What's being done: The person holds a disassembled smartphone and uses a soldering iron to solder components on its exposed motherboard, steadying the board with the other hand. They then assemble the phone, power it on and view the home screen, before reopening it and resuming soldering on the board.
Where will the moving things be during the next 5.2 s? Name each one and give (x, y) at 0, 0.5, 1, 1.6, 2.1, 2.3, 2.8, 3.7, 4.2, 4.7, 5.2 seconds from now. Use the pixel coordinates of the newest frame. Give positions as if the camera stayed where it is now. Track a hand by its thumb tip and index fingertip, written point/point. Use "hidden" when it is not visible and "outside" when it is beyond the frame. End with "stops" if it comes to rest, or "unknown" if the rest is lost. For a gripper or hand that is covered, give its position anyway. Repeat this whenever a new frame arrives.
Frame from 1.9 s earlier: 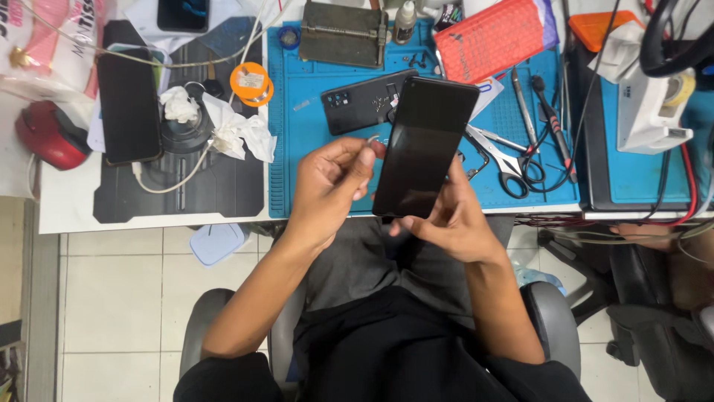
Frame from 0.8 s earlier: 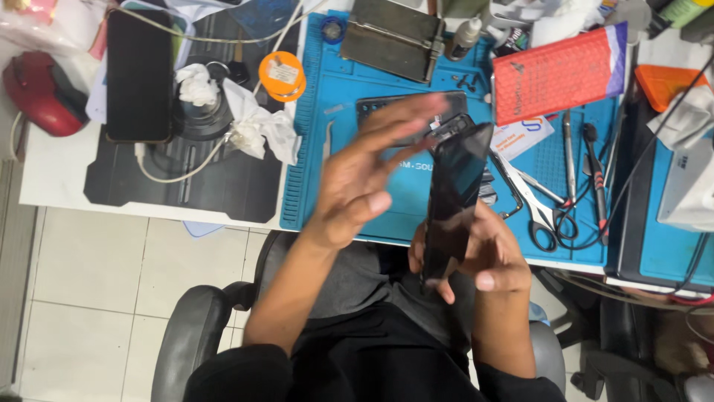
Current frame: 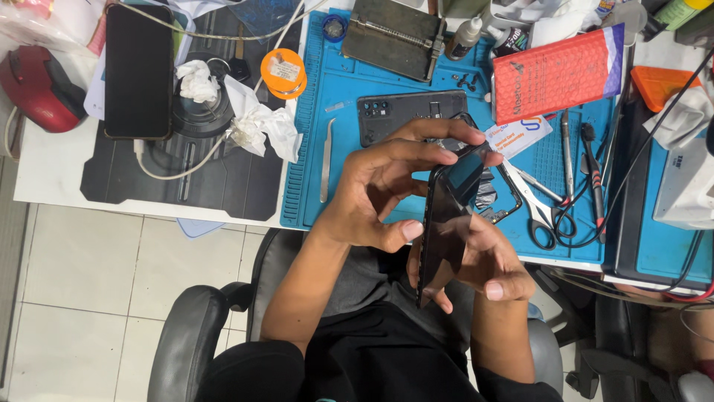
left hand: (416, 225)/(447, 167) (416, 223)/(446, 163) (418, 220)/(444, 163) (418, 221)/(444, 164) (408, 232)/(438, 176) (405, 236)/(437, 182) (402, 237)/(435, 183) (403, 233)/(435, 179) (404, 230)/(438, 175) (407, 244)/(443, 169) (410, 246)/(440, 172)
right hand: (494, 290)/(435, 230) (497, 288)/(430, 228) (495, 287)/(429, 224) (495, 287)/(425, 227) (487, 298)/(420, 230) (483, 303)/(418, 226) (481, 306)/(415, 223) (484, 301)/(418, 227) (485, 299)/(420, 233) (491, 292)/(427, 226) (491, 293)/(434, 227)

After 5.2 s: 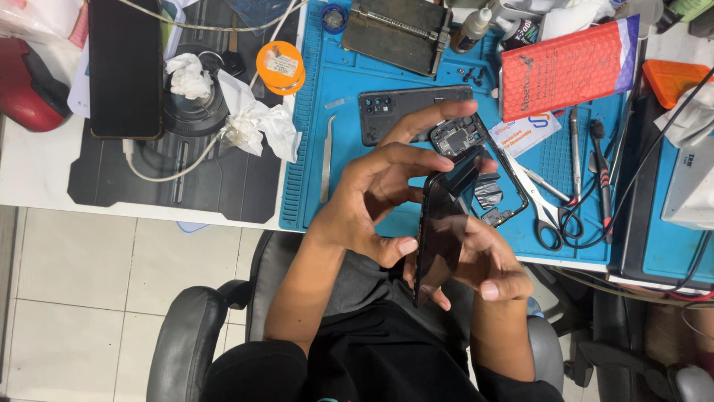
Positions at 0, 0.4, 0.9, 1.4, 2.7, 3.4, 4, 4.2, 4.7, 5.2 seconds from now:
black smartphone without back cover: (445, 226) (443, 226) (444, 226) (453, 227) (480, 186) (481, 198) (481, 203) (483, 204) (486, 210) (490, 214)
left hand: (413, 248)/(445, 172) (412, 246)/(443, 174) (411, 244)/(441, 177) (423, 240)/(453, 172) (427, 202)/(414, 178) (386, 196)/(402, 213) (390, 204)/(401, 226) (391, 205)/(403, 227) (393, 209)/(408, 227) (394, 211)/(412, 230)
right hand: (493, 291)/(435, 224) (491, 291)/(428, 223) (491, 291)/(426, 228) (512, 273)/(453, 243) (476, 228)/(574, 147) (458, 236)/(606, 176) (453, 240)/(585, 187) (454, 244)/(587, 192) (457, 250)/(598, 201) (457, 254)/(601, 209)

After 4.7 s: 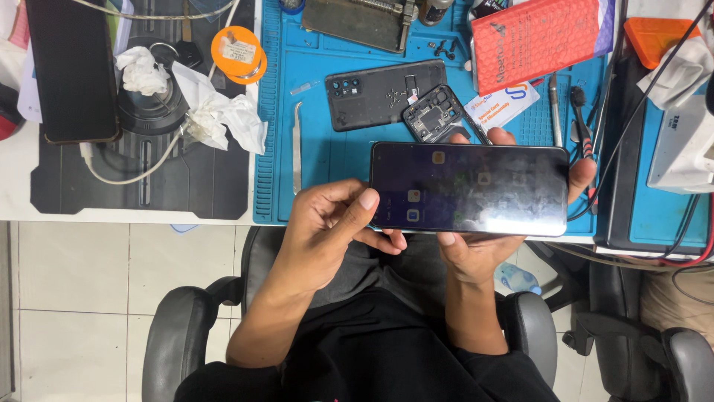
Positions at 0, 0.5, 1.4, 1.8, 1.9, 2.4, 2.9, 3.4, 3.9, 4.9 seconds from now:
black smartphone without back cover: (469, 189) (473, 192) (478, 199) (479, 192) (478, 188) (479, 186) (479, 188) (480, 190) (483, 197) (489, 212)
left hand: (373, 194)/(392, 211) (374, 196)/(395, 214) (375, 201)/(396, 217) (377, 196)/(400, 217) (378, 195)/(401, 215) (382, 192)/(407, 211) (380, 195)/(406, 215) (380, 197)/(403, 217) (380, 201)/(405, 219) (382, 215)/(407, 226)
right hand: (441, 231)/(582, 171) (441, 235)/(586, 179) (445, 244)/(602, 192) (449, 238)/(600, 178) (447, 239)/(599, 176) (437, 224)/(583, 162) (432, 223)/(581, 164) (431, 231)/(593, 180) (436, 244)/(592, 186) (444, 265)/(573, 194)

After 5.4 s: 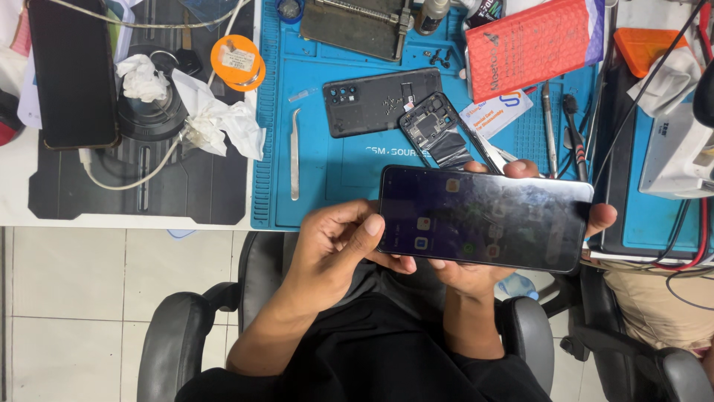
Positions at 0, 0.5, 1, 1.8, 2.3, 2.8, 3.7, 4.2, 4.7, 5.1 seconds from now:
black smartphone without back cover: (484, 218) (487, 221) (487, 220) (486, 220) (483, 220) (463, 183) (471, 198) (479, 213) (478, 216) (476, 203)
left hand: (378, 219)/(403, 231) (379, 221)/(404, 231) (380, 220)/(403, 232) (379, 219)/(403, 231) (378, 217)/(401, 230) (368, 185)/(396, 199) (372, 199)/(397, 214) (373, 207)/(398, 222) (372, 210)/(397, 223) (374, 202)/(399, 218)
right hand: (440, 278)/(596, 216) (432, 260)/(541, 191) (433, 258)/(539, 184) (454, 274)/(589, 206) (430, 263)/(593, 215) (438, 226)/(567, 164) (442, 236)/(544, 169) (440, 249)/(532, 178) (516, 270)/(577, 185) (433, 246)/(528, 173)

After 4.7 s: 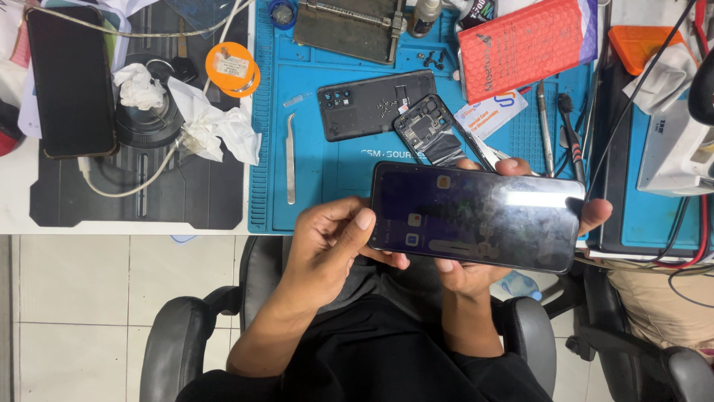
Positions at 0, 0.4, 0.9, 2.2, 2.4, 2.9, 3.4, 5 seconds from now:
black smartphone without back cover: (475, 217) (473, 204) (470, 195) (475, 203) (475, 202) (465, 194) (423, 180) (415, 204)
left hand: (369, 212)/(395, 224) (371, 204)/(397, 219) (373, 200)/(399, 216) (377, 206)/(402, 221) (377, 207)/(403, 222) (363, 200)/(390, 217) (367, 217)/(344, 189) (370, 209)/(369, 189)
right hand: (514, 270)/(575, 183) (431, 247)/(525, 173) (428, 234)/(500, 161) (429, 238)/(508, 167) (430, 240)/(510, 168) (469, 256)/(560, 163) (462, 175)/(468, 147) unknown

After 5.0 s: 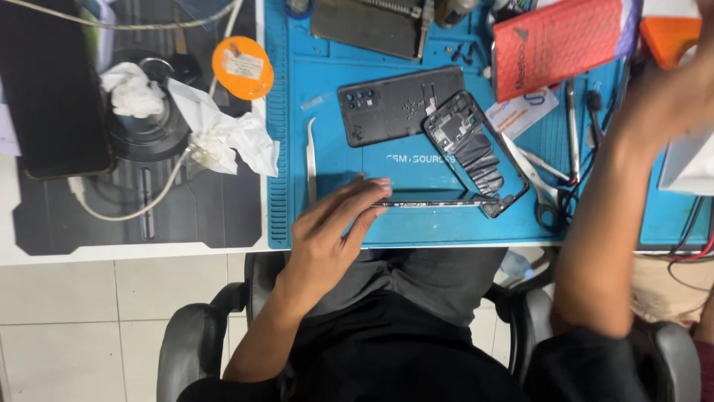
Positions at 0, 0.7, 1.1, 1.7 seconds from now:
black smartphone without back cover: (430, 201) (425, 217) stops
green-handled soldering iron: hidden (484, 285) (474, 291) (470, 293)
left hand: (382, 206)/(382, 187) (382, 228)/(391, 218) (382, 232)/(390, 222) (385, 235)/(390, 225)

